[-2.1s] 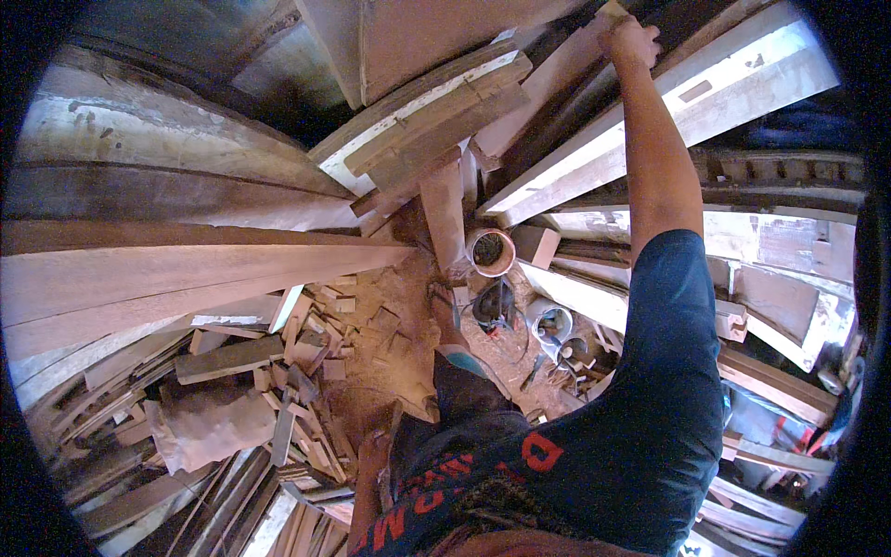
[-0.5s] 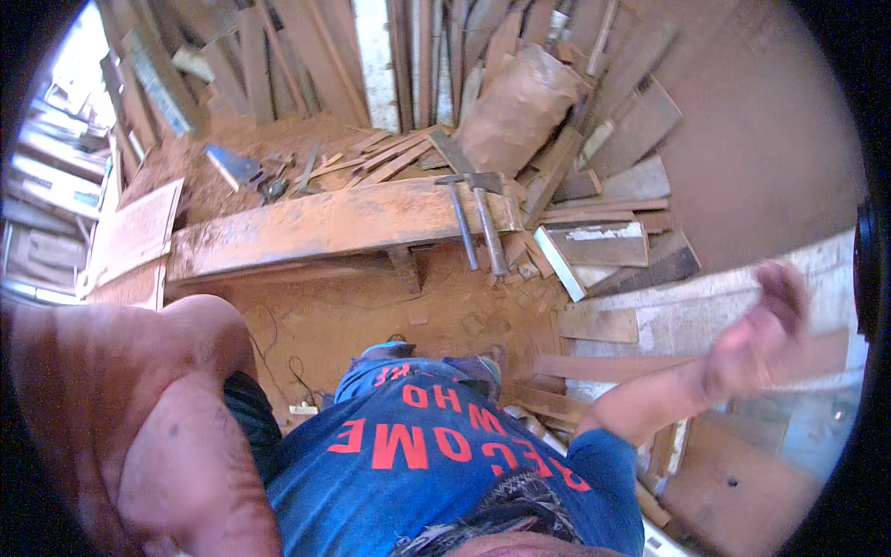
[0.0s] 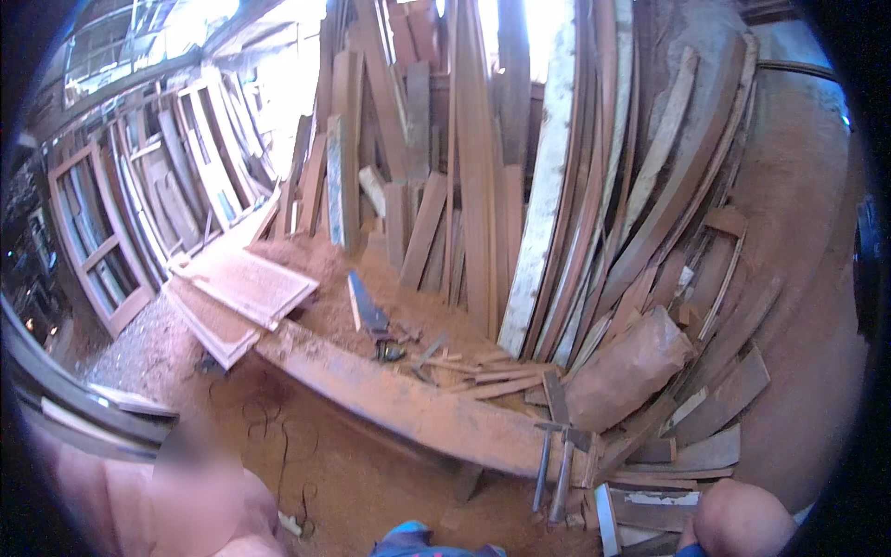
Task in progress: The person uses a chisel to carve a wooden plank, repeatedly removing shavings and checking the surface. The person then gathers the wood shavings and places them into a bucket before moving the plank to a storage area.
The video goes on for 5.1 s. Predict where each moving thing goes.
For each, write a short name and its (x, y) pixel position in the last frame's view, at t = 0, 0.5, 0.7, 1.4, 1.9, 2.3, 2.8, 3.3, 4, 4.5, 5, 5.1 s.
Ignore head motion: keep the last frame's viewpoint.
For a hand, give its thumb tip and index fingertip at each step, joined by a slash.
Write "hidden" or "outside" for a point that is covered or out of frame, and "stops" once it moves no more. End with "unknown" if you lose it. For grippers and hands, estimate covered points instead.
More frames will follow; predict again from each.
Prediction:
long thin wooden strip: (223, 297) (223, 297) (223, 297) (223, 297) (219, 284) (215, 281) (194, 226) (196, 177) (200, 262) (207, 297) (214, 309) (221, 303)
right hand: outside/(738, 527) (733, 421)/(714, 372) (420, 404)/(420, 392) (307, 412)/(311, 406) (291, 337)/(296, 325) (285, 338)/(292, 333) (244, 237)/(248, 230) (203, 144)/(210, 135) (273, 318)/(279, 314) (279, 353)/(278, 345) (293, 359)/(292, 355) (297, 356)/(296, 352)

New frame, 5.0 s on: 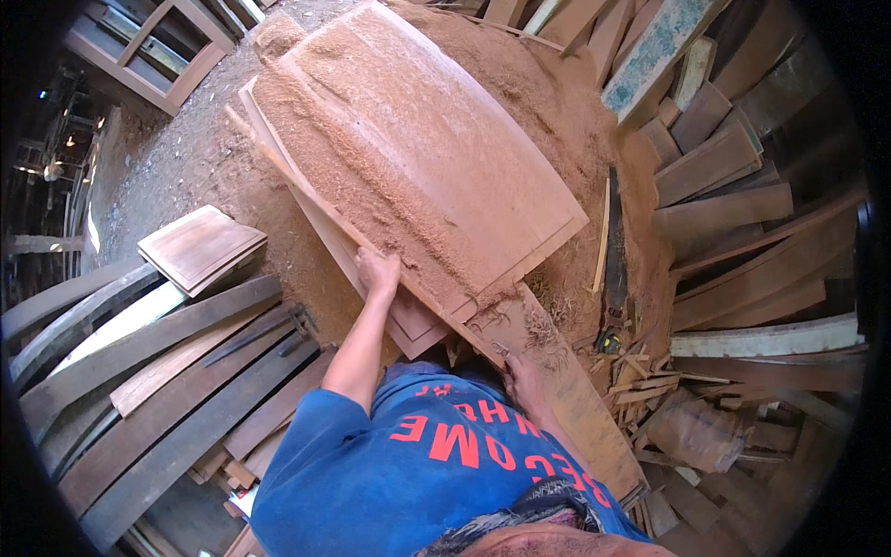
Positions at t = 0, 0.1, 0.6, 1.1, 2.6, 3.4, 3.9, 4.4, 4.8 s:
long thin wooden strip: (365, 245) (381, 228) (518, 183) hidden (525, 392) outside outside outside outside
left hand: (392, 255)/(366, 250) (403, 238)/(379, 233) (526, 204)/(505, 185) (488, 269)/(470, 251) (506, 350)/(494, 328) (526, 513)/(535, 511) (486, 554)/(490, 555) (536, 544)/(539, 543) (573, 485)/(574, 483)
right hand: (511, 371)/(510, 365) (516, 366)/(516, 357) (543, 362)/(552, 350) (533, 414)/(537, 403) (463, 483)/(472, 480) (498, 544)/(509, 545) outside outside outside

